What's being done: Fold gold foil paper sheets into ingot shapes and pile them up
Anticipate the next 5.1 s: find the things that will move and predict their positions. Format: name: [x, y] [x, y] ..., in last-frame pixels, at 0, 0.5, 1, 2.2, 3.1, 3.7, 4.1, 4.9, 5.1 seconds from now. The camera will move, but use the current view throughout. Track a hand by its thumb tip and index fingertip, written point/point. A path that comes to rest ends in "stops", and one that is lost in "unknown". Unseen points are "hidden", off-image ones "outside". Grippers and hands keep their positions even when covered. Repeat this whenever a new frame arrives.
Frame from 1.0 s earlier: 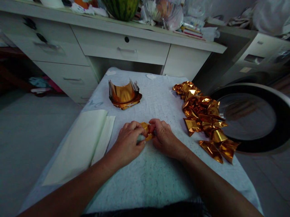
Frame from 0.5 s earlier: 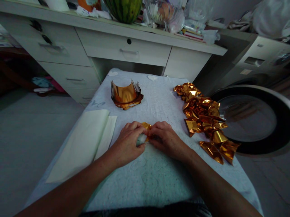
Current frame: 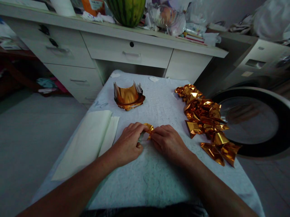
left hand: [136, 144]/[149, 134] [139, 135]/[144, 134] [142, 136]/[143, 139] [144, 134]/[141, 138] [143, 133]/[139, 137] [142, 134]/[140, 134] [140, 132]/[139, 135] [139, 134]/[142, 132] [138, 135]/[142, 136]
right hand: [152, 138]/[152, 141] [159, 137]/[155, 140] [156, 137]/[154, 139] [157, 134]/[158, 139] [156, 133]/[160, 137] [155, 132]/[154, 134] [149, 135]/[151, 136] [145, 135]/[149, 134] [146, 135]/[150, 134]

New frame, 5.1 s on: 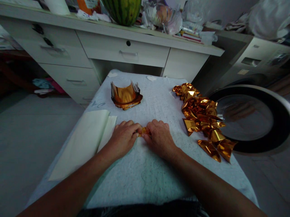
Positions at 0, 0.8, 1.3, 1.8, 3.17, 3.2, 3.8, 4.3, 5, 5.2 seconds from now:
left hand: [136, 133]/[139, 135] [136, 133]/[141, 135] [137, 136]/[140, 136] [140, 134]/[140, 135] [141, 132]/[142, 132] [141, 132]/[142, 133] [139, 133]/[143, 132] [140, 129]/[145, 129] stops
right hand: [143, 133]/[148, 133] [157, 132]/[158, 124] [152, 135]/[151, 134] [149, 134]/[147, 134] [155, 133]/[152, 134] [155, 133]/[152, 133] [155, 132]/[153, 131] [154, 130]/[151, 132] stops

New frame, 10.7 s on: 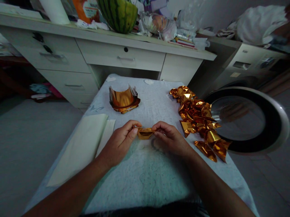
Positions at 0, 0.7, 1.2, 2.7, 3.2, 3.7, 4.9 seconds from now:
gold foil paper ingot: [145, 133] [148, 134] [148, 134] [179, 105] [179, 111] [176, 118] hidden
left hand: [137, 129]/[142, 129] [140, 130]/[139, 133] [139, 131]/[140, 132] [139, 138]/[144, 122] [139, 138]/[145, 123] [140, 137]/[146, 132] [140, 137]/[146, 136]
right hand: [155, 133]/[153, 133] [157, 131]/[156, 132] [155, 130]/[155, 130] [180, 115]/[178, 113] [184, 115]/[182, 116] [186, 114]/[187, 111] [167, 119]/[167, 114]

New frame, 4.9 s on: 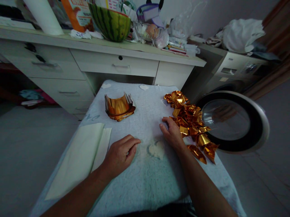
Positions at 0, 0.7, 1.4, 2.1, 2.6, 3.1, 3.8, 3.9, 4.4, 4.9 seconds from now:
gold foil paper sheet: hidden hidden [117, 106] [118, 103] [118, 104] [117, 107] [147, 144] [146, 143] [148, 142] [146, 134]
left hand: [136, 145]/[142, 144] [137, 145]/[143, 144] [118, 128]/[120, 128] [126, 110]/[127, 110] [127, 112]/[125, 113] [123, 121]/[123, 122] [136, 154]/[138, 158] [136, 153]/[138, 156] [133, 149]/[135, 147] [133, 138]/[134, 126]
right hand: [162, 125]/[162, 120] [159, 128]/[158, 123] [159, 129]/[157, 126] [159, 129]/[156, 127] [159, 129]/[156, 127] [159, 128]/[157, 127] [155, 132]/[153, 128] [155, 132]/[154, 131] [161, 124]/[161, 129] [165, 126]/[163, 125]

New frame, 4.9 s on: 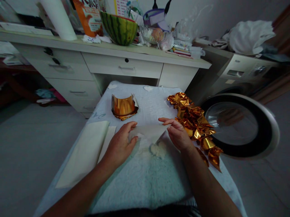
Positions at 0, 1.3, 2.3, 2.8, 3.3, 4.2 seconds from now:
gold foil paper sheet: [149, 133] [145, 143] [143, 142] [146, 138] stops
left hand: [136, 136]/[137, 125] [138, 149]/[140, 145] [136, 140]/[136, 139] [141, 137]/[140, 130] [141, 136]/[139, 136] [140, 135]/[138, 136]
right hand: [167, 126]/[165, 126] [153, 139]/[153, 141] [151, 137]/[151, 130] [156, 132]/[158, 135] [157, 130]/[159, 134] [156, 131]/[156, 134]

